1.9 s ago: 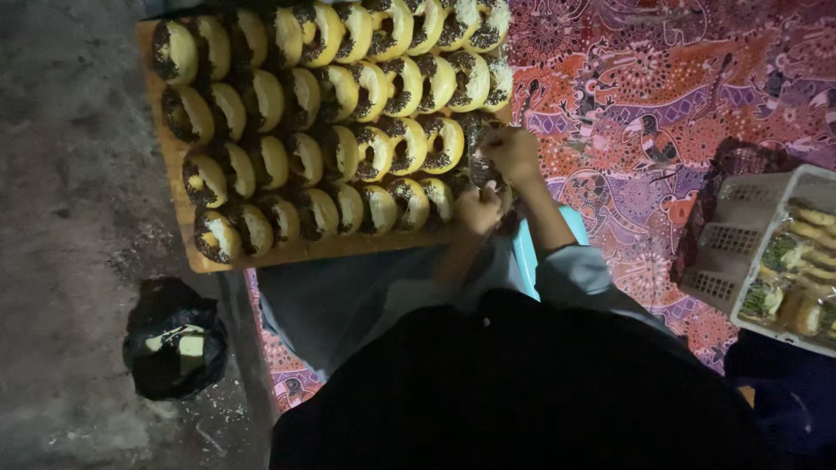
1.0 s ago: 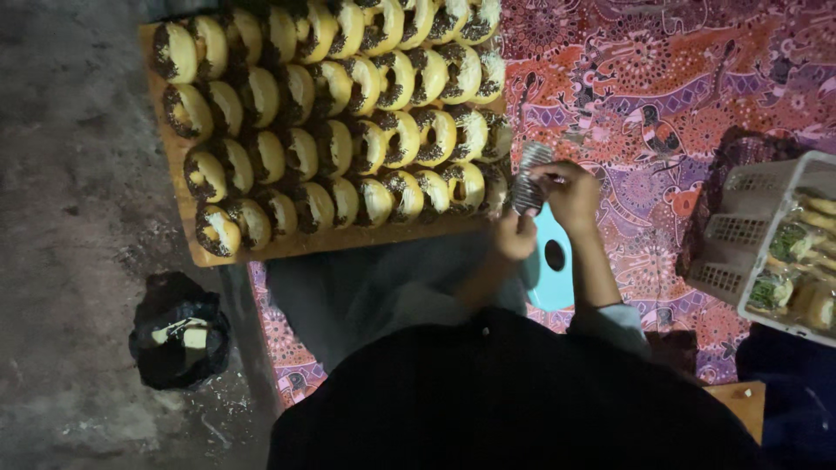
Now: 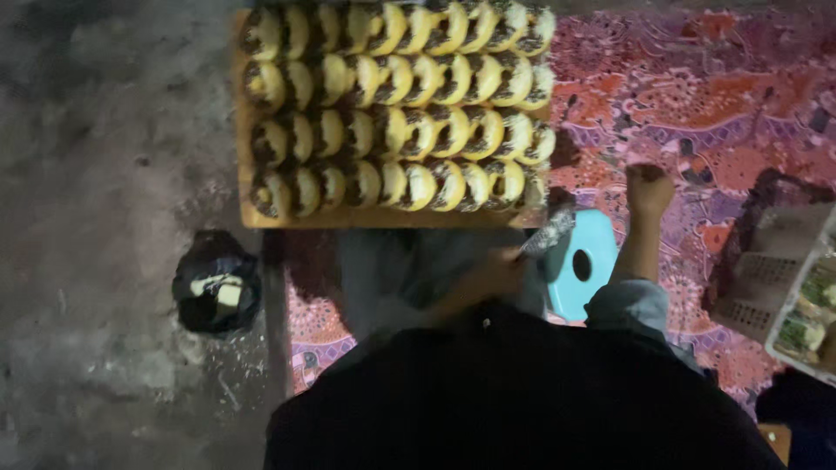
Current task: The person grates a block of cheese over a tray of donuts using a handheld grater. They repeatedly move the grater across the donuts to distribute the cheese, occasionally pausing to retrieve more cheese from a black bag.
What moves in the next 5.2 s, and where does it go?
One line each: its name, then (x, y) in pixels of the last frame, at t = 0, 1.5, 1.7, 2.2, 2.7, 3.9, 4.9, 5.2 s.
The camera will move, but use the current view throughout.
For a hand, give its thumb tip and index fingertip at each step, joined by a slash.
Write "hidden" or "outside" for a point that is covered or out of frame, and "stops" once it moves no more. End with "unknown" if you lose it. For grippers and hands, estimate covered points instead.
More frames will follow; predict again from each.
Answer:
metal handheld grater: (550, 232) (147, 335) (147, 332) (129, 336) (125, 317) (116, 325) (449, 222) (473, 208)
small piece of cheese: (199, 287) hidden hidden hidden (213, 263) (270, 253) (483, 226) (498, 212)
left hand: (527, 261)/(526, 257) (194, 329)/(173, 337) (195, 325)/(174, 334) (181, 328)/(157, 335) (173, 312)/(156, 320) (163, 312)/(154, 315) (449, 253)/(449, 259) (470, 241)/(470, 246)
right hand: (627, 163)/(634, 157) (233, 279)/(229, 279) (230, 270)/(225, 261) (215, 267)/(210, 242) (213, 265)/(204, 260) (239, 244)/(240, 259) (482, 226)/(483, 221) (504, 215)/(505, 211)

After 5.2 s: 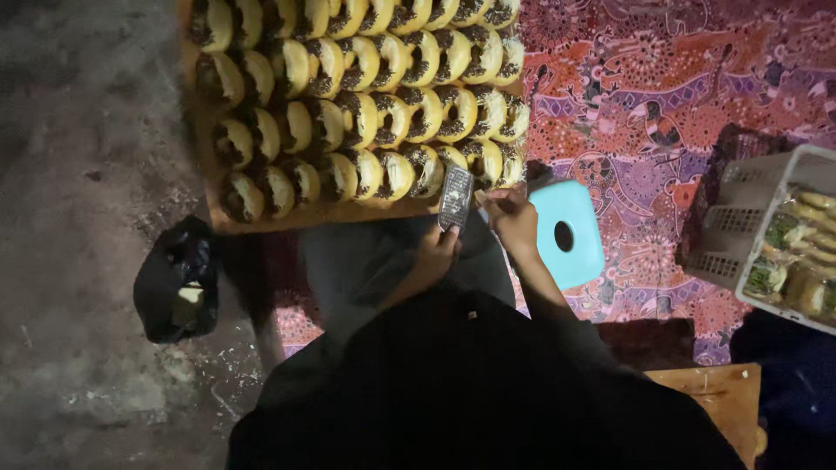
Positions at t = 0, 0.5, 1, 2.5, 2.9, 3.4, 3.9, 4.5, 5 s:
metal handheld grater: (455, 197) (462, 135) (463, 182) (462, 111) (463, 116) (463, 116) (460, 117) (488, 127) (488, 183)
small piece of cheese: (481, 198) (472, 132) (474, 176) (470, 112) (472, 114) (467, 96) (469, 102) (497, 122) (527, 91)
left hand: (455, 231)/(455, 235) (466, 176)/(469, 177) (464, 212)/(467, 219) (469, 147)/(470, 158) (472, 151)/(473, 159) (473, 154)/(474, 164) (471, 153)/(473, 159) (488, 167)/(486, 171) (482, 219)/(482, 220)
right hand: (487, 202)/(488, 198) (470, 130)/(474, 122) (470, 175)/(475, 163) (471, 109)/(468, 98) (472, 106)/(468, 97) (475, 105)/(468, 95) (475, 96)/(469, 89) (495, 129)/(496, 122) (533, 86)/(534, 83)

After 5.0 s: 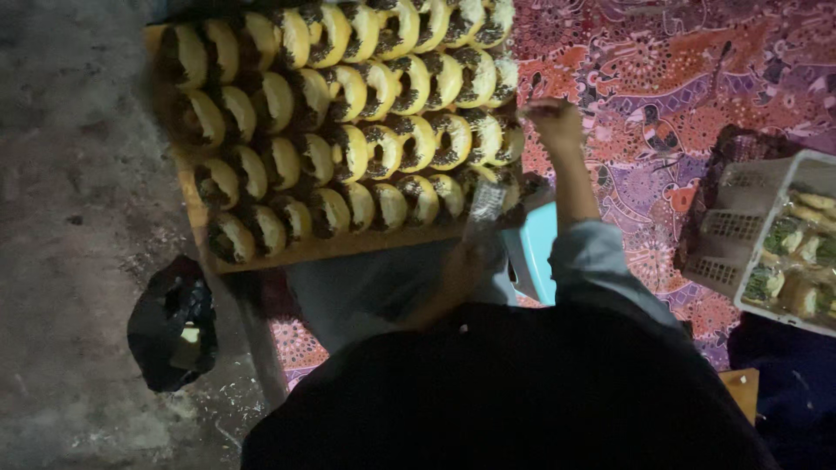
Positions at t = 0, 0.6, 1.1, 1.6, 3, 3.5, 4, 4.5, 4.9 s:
metal handheld grater: (485, 209) (454, 197) (451, 204) (458, 154) (464, 145) (467, 143) (464, 143) (524, 188) (474, 228)
small piece of cheese: (522, 114) (557, 171) (556, 183) (476, 156) (461, 142) (466, 130) (462, 142) (530, 194) (478, 244)
left hand: (480, 247)/(480, 247) (456, 233)/(459, 240) (454, 237)/(457, 239) (461, 189)/(466, 208) (475, 176)/(474, 185) (478, 175)/(478, 182) (476, 177)/(475, 179) (520, 226)/(513, 220) (477, 268)/(477, 268)
right hand: (529, 108)/(529, 104) (563, 162)/(553, 148) (552, 189)/(552, 172) (472, 161)/(479, 148) (464, 127)/(461, 122) (468, 124)/(466, 123) (461, 140)/(459, 139) (528, 193)/(527, 183) (478, 243)/(479, 234)

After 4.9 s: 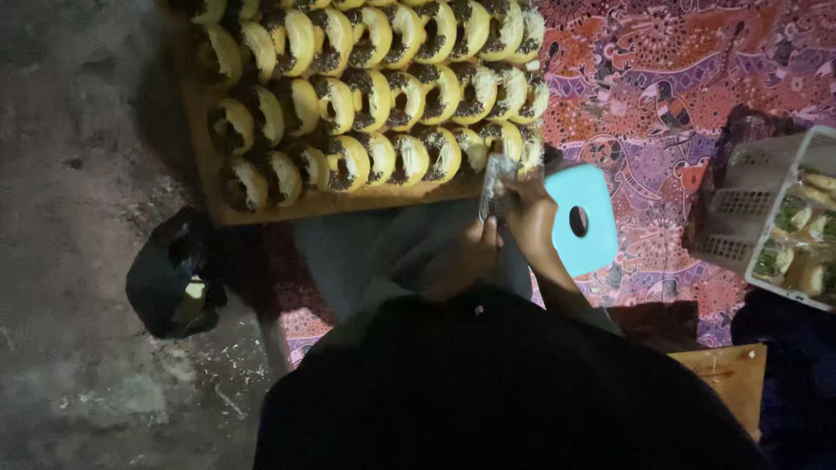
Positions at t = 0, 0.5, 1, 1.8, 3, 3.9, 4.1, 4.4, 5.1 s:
metal handheld grater: (495, 185) (453, 110) (449, 106) (449, 99) (443, 101) (447, 98) (445, 93) (445, 99) (597, 95)
small piece of cheese: (506, 191) (462, 107) (448, 98) (450, 87) (447, 84) (449, 92) (453, 72) (454, 79) hidden
left hand: (497, 226)/(496, 227) (455, 153)/(461, 157) (461, 146)/(465, 152) (461, 136)/(464, 142) (457, 140)/(455, 144) (465, 138)/(462, 148) (464, 134)/(458, 139) (457, 137)/(461, 143) (563, 150)/(563, 151)
right hand: (505, 190)/(507, 180) (459, 108)/(456, 97) (442, 87)/(442, 86) (446, 78)/(443, 75) (454, 77)/(447, 75) (450, 77)/(445, 75) (458, 79)/(449, 75) (454, 78)/(451, 72) (654, 78)/(653, 72)

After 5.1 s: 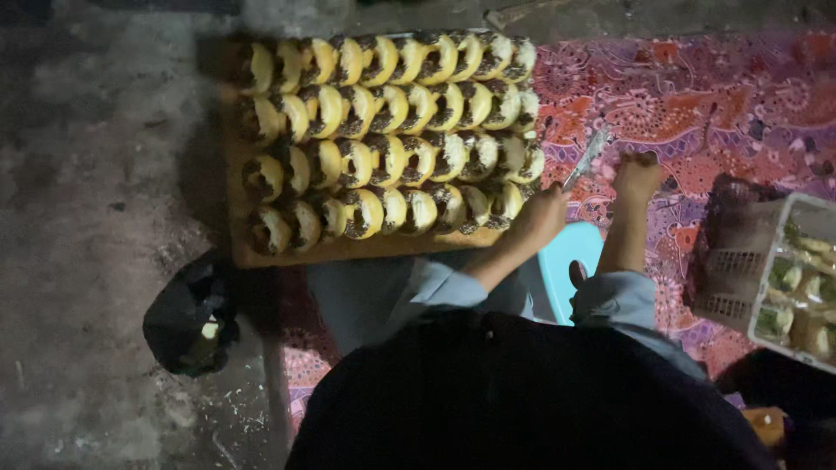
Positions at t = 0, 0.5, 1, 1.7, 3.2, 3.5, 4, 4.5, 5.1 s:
metal handheld grater: (587, 158) (493, 162) (460, 156) (434, 167) (431, 167) (431, 165) (431, 170) (429, 182) (413, 200)
small piece of cheese: hidden hidden (581, 211) (456, 167) (431, 157) (428, 155) (433, 162) (456, 137) (442, 187)
left hand: (559, 205)/(559, 206) (498, 198)/(503, 207) (464, 175)/(476, 185) (433, 194)/(444, 207) (436, 197)/(437, 198) (437, 195)/(436, 196) (441, 201)/(442, 205) (431, 216)/(435, 220) (413, 230)/(424, 246)
right hand: (635, 146)/(634, 140) (610, 206)/(617, 216) (594, 205)/(593, 202) (453, 170)/(459, 158) (430, 151)/(425, 145) (431, 154)/(424, 147) (435, 155)/(428, 151) (465, 142)/(461, 134) (454, 196)/(450, 183)

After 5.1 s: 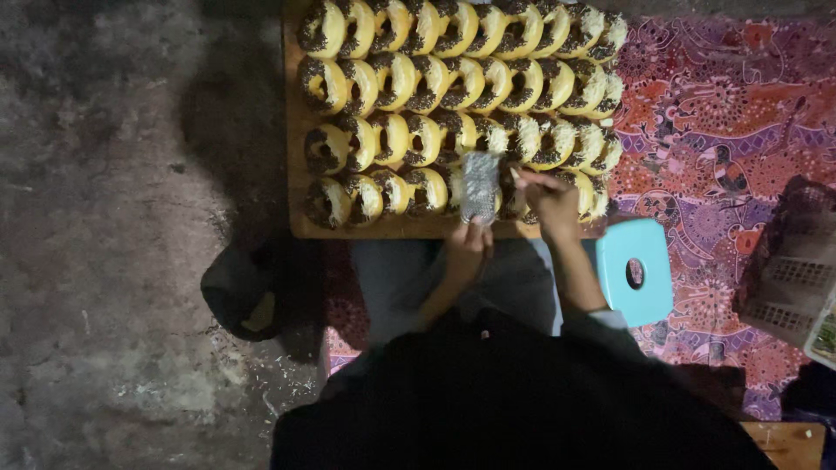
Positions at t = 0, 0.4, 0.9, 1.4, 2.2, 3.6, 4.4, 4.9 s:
metal handheld grater: (479, 187) (492, 158) (490, 212) (499, 155) (470, 221) (464, 161) (463, 159) (434, 193)
small piece of cheese: (516, 176) (503, 146) (531, 131) (512, 150) (530, 128) (474, 140) (468, 141) (483, 121)
left hand: (477, 218)/(485, 234) (497, 187)/(501, 201) (493, 245)/(491, 253) (501, 188)/(504, 200) (468, 252)/(473, 268) (473, 191)/(477, 203) (467, 191)/(469, 206) (433, 231)/(439, 234)
right hand: (528, 187)/(525, 173) (502, 141)/(503, 138) (534, 131)/(531, 131) (514, 150)/(510, 145) (537, 135)/(530, 127) (473, 139)/(472, 139) (469, 138)/(469, 136) (479, 120)/(482, 120)

